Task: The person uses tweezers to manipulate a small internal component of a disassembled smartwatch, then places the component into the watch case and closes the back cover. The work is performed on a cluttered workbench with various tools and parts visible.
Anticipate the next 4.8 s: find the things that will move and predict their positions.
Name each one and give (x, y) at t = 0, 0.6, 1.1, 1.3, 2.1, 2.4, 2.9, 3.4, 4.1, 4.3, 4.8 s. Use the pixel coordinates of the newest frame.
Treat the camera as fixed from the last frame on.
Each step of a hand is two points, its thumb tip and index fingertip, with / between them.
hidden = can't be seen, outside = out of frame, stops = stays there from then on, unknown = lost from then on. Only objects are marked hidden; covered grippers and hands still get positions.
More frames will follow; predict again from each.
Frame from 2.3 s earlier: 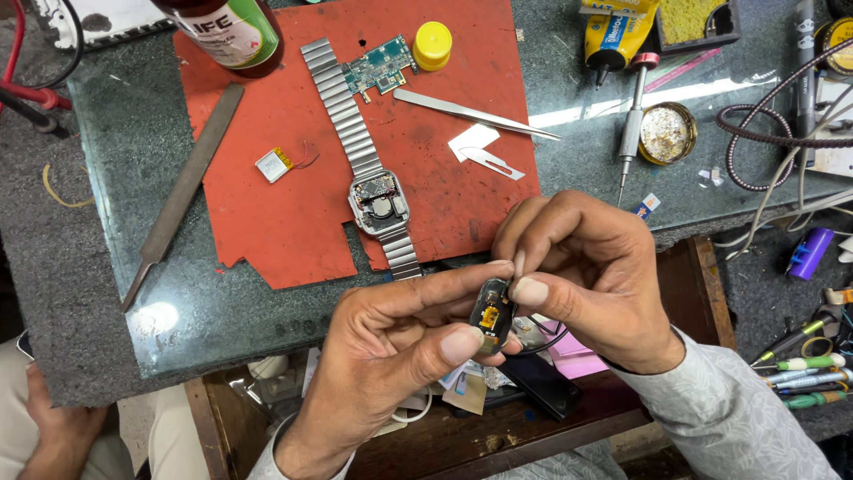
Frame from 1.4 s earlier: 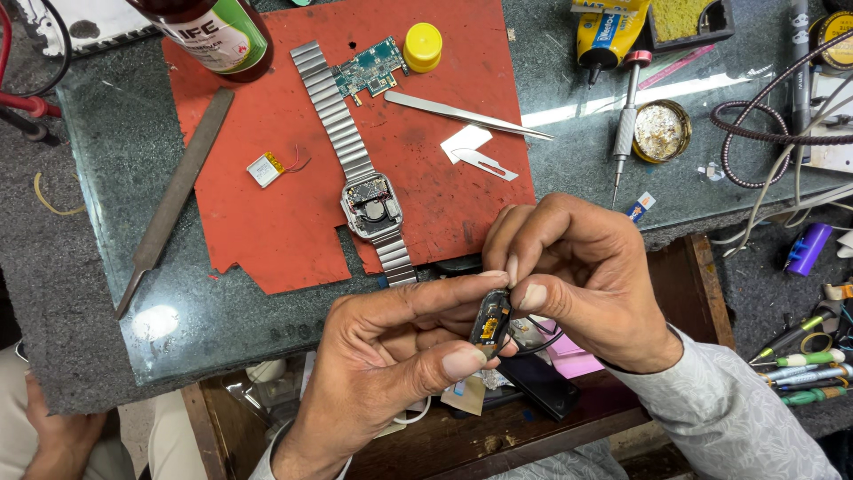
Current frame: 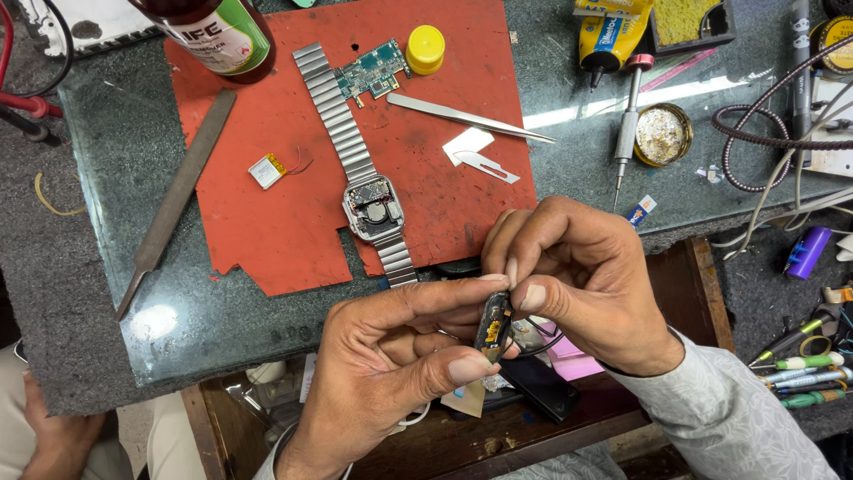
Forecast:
left hand: (475, 359)/(488, 285) (473, 362)/(487, 288) (474, 362)/(488, 290) (474, 362)/(488, 290) (476, 365)/(489, 292) (476, 365)/(489, 292) (476, 367)/(490, 291) (477, 367)/(490, 290) (465, 338)/(487, 273) stops

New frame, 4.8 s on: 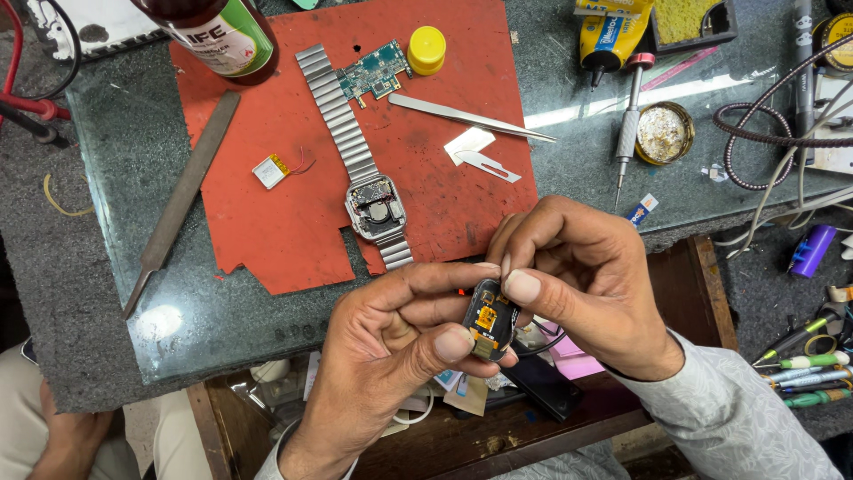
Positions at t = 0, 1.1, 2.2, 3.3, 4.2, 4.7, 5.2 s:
black smartwatch display module with orange flex cable: (489, 317) (447, 276) (403, 266) stops
steel tweezers: (471, 119) (475, 124) (572, 221) (551, 227) (554, 235) stops
left hand: (463, 332)/(490, 271) (425, 285)/(439, 230) (397, 276)/(405, 226) (411, 278)/(417, 232) (412, 276)/(415, 233) stops
right hand: (518, 280)/(521, 273) (545, 151)/(525, 117) (486, 241)/(489, 218) (476, 247)/(470, 232) (475, 252)/(471, 239) stops

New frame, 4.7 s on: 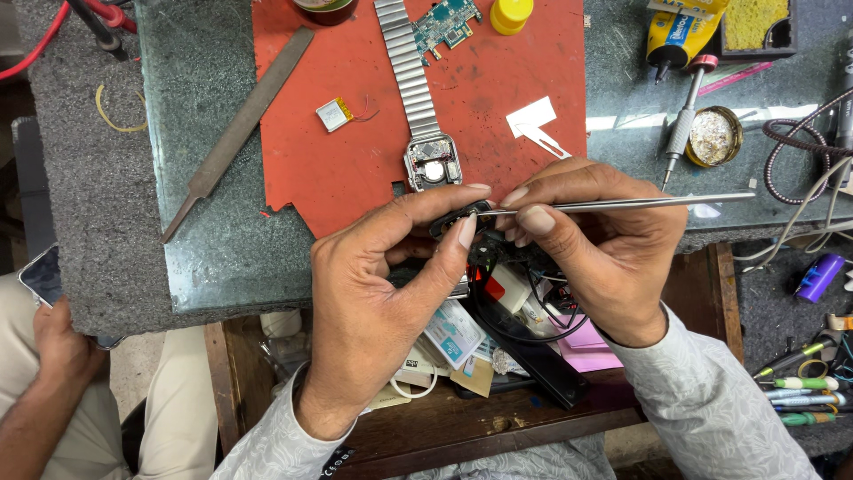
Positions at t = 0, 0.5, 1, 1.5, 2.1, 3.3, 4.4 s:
black smartwatch display module with orange flex cable: (462, 220) (464, 219) (463, 220) (461, 223) (443, 223) stops
steel tweezers: (617, 204) (619, 201) (621, 201) (629, 195) (582, 260) (574, 264) (576, 264)
left hand: (472, 230)/(478, 188) (474, 230)/(478, 191) (474, 231)/(479, 192) (473, 232)/(481, 187) (464, 232)/(464, 183) stops
right hand: (532, 213)/(528, 208) (531, 211)/(527, 203) (534, 210)/(532, 207) (540, 207)/(537, 196) (500, 225)/(516, 203) (492, 228)/(502, 213) (492, 230)/(505, 216)

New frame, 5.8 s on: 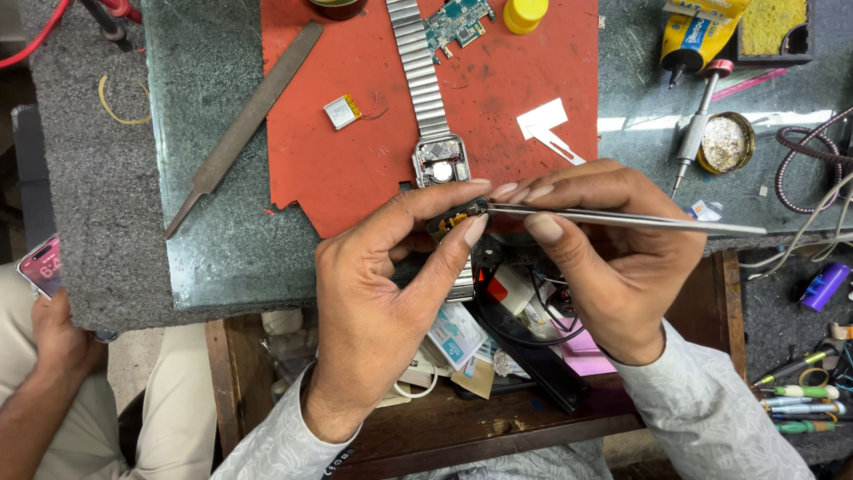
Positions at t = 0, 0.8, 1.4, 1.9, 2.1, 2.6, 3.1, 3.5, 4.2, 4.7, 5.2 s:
steel tweezers: (626, 220) (675, 194) (624, 96) (579, 71) (625, 89) stops
small rectangular razor blade piece: (541, 117) (541, 117) (541, 117) (541, 133) (544, 131) (502, 189) (494, 213) stops
left hand: (476, 227)/(479, 186) (475, 228)/(478, 187) (453, 220)/(466, 170) (455, 223)/(466, 171) (453, 224)/(463, 173) (448, 217)/(456, 168) (454, 219)/(462, 171) stops
right hand: (540, 216)/(547, 206) (592, 189)/(583, 186) (593, 139)/(560, 103) (578, 138)/(554, 105) (587, 144)/(573, 111) (524, 199)/(531, 180) (491, 221)/(506, 198) stops

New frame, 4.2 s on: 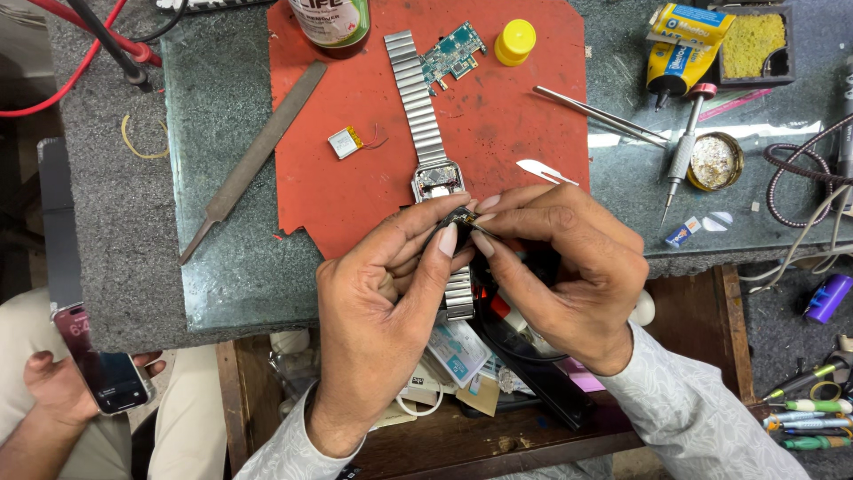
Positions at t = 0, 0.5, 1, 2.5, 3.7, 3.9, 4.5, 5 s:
black smartwatch display module with orange flex cable: (456, 224) (455, 227) (457, 226) (421, 208) (439, 247) (486, 255) (505, 275) (483, 269)
small rectangular razor blade piece: (485, 231) (484, 231) (486, 232) (525, 153) (563, 142) stops
left hand: (450, 238)/(460, 196) (455, 243)/(461, 197) (455, 241)/(462, 197) (416, 243)/(416, 163) (422, 243)/(430, 195) (462, 269)/(470, 230) (482, 320)/(489, 222) (462, 268)/(461, 196)
right hand: (485, 240)/(495, 219) (486, 238)/(496, 219) (488, 237)/(499, 219) (542, 173)/(538, 142) (514, 226)/(502, 194) (512, 256)/(498, 239) (522, 309)/(518, 241) (487, 292)/(493, 233)

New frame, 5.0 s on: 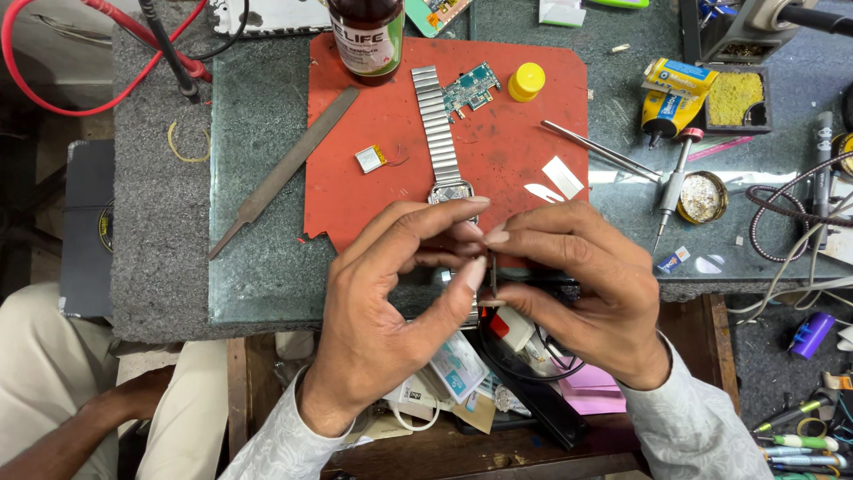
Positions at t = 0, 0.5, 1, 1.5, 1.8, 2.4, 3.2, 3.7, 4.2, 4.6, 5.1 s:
black smartwatch display module with orange flex cable: (492, 273) (493, 272) (487, 288) (469, 283) (481, 270) (520, 233) (596, 217) (591, 261) (595, 369) (584, 257) (548, 259)
open silver watch case with metal band: (452, 197) (452, 197) (452, 197) (452, 197) (466, 203) (475, 208) (483, 218) (477, 252) (470, 250) (502, 224) (479, 202)
left hand: (474, 268)/(479, 203) (461, 246)/(458, 199) (466, 254)/(460, 197) (464, 245)/(457, 198) (449, 221)/(442, 174) (484, 238)/(479, 169) (473, 258)/(508, 184) (486, 297)/(489, 227) (493, 313)/(486, 222) (466, 265)/(455, 199) (502, 291)/(493, 208)
right hand: (494, 296)/(503, 240) (491, 293)/(509, 247) (510, 280)/(507, 264) (494, 288)/(485, 276) (518, 269)/(504, 255) (543, 236)/(543, 220) (612, 232)/(614, 211) (610, 267)/(607, 253) (618, 344)/(597, 352) (603, 251)/(591, 257) (593, 256)/(572, 246)

